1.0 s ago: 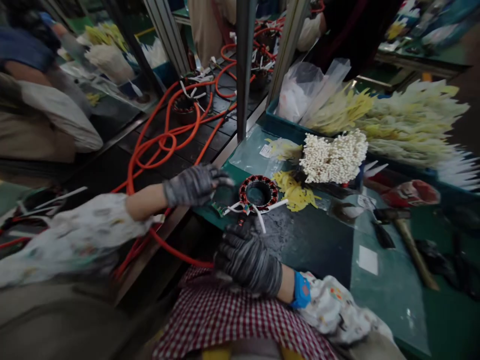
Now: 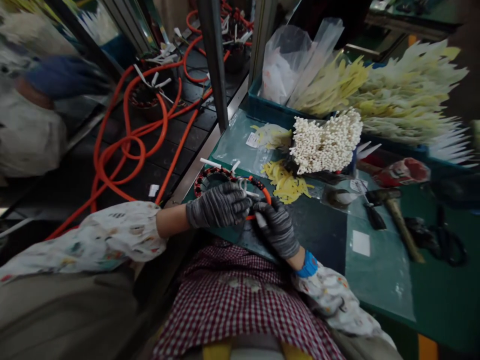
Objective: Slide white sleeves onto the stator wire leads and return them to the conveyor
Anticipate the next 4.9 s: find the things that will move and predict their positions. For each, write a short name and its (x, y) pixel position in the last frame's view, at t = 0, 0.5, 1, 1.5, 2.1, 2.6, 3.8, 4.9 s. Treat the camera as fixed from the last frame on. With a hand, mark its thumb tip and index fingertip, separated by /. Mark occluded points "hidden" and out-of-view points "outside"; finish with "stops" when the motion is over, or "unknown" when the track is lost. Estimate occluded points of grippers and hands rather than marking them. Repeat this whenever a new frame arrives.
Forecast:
stator with white sleeves and orange cable: (216, 190) (221, 190) (220, 195) (218, 203) (221, 203) stops
left hand: (242, 207)/(248, 210) (217, 202)/(228, 183) (221, 207)/(225, 204) (230, 216)/(226, 211) (237, 173)/(236, 163) (232, 190)/(240, 181) (243, 212)/(244, 196) (273, 165)/(264, 161)
right hand: (258, 211)/(253, 205) (256, 194)/(253, 183) (232, 182)/(228, 183) (227, 193)/(231, 195) (237, 196)/(232, 190) (252, 198)/(245, 188) (244, 224)/(239, 217) (224, 221)/(223, 214)

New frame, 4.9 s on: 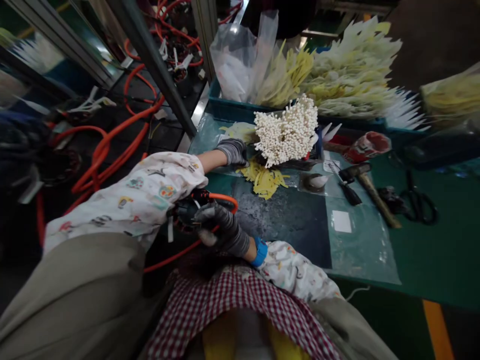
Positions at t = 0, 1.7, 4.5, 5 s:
stator with white sleeves and orange cable: (192, 210) (189, 216) (210, 222) (210, 216)
small white glue bottle: (317, 181) (317, 181) (317, 181) (287, 209)
left hand: (249, 163)/(241, 160) (169, 220)/(175, 197) (220, 233)/(207, 203) (214, 230)/(197, 195)

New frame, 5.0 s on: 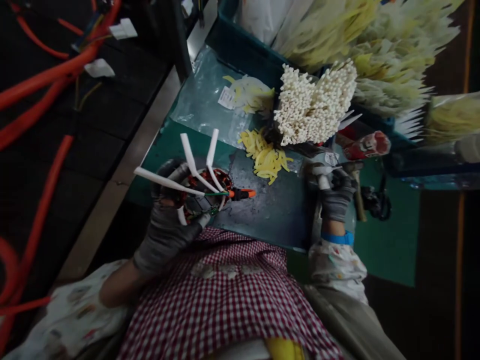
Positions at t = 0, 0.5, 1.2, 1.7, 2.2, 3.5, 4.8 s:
stator with white sleeves and orange cable: (205, 192) (205, 197) (209, 205) (212, 205) (214, 202) (185, 176) (116, 215)
small white glue bottle: (278, 200) (243, 229) (228, 225) (237, 222) (246, 219) (321, 171) (321, 171)
left hand: (206, 208)/(195, 163) (210, 208)/(203, 169) (209, 216)/(198, 186) (211, 214)/(203, 185) (219, 212)/(212, 185) (180, 191)/(173, 179) (90, 203)/(78, 196)

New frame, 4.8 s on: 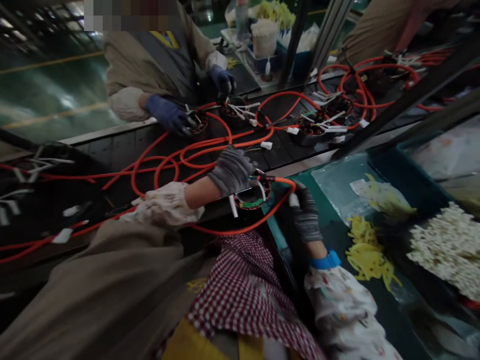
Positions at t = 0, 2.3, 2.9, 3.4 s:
stator with white sleeves and orange cable: (251, 190) hidden (288, 132) (282, 134)
right hand: (290, 193)/(289, 183) (334, 248)/(328, 237) (331, 247)/(327, 235) (340, 249)/(339, 236)

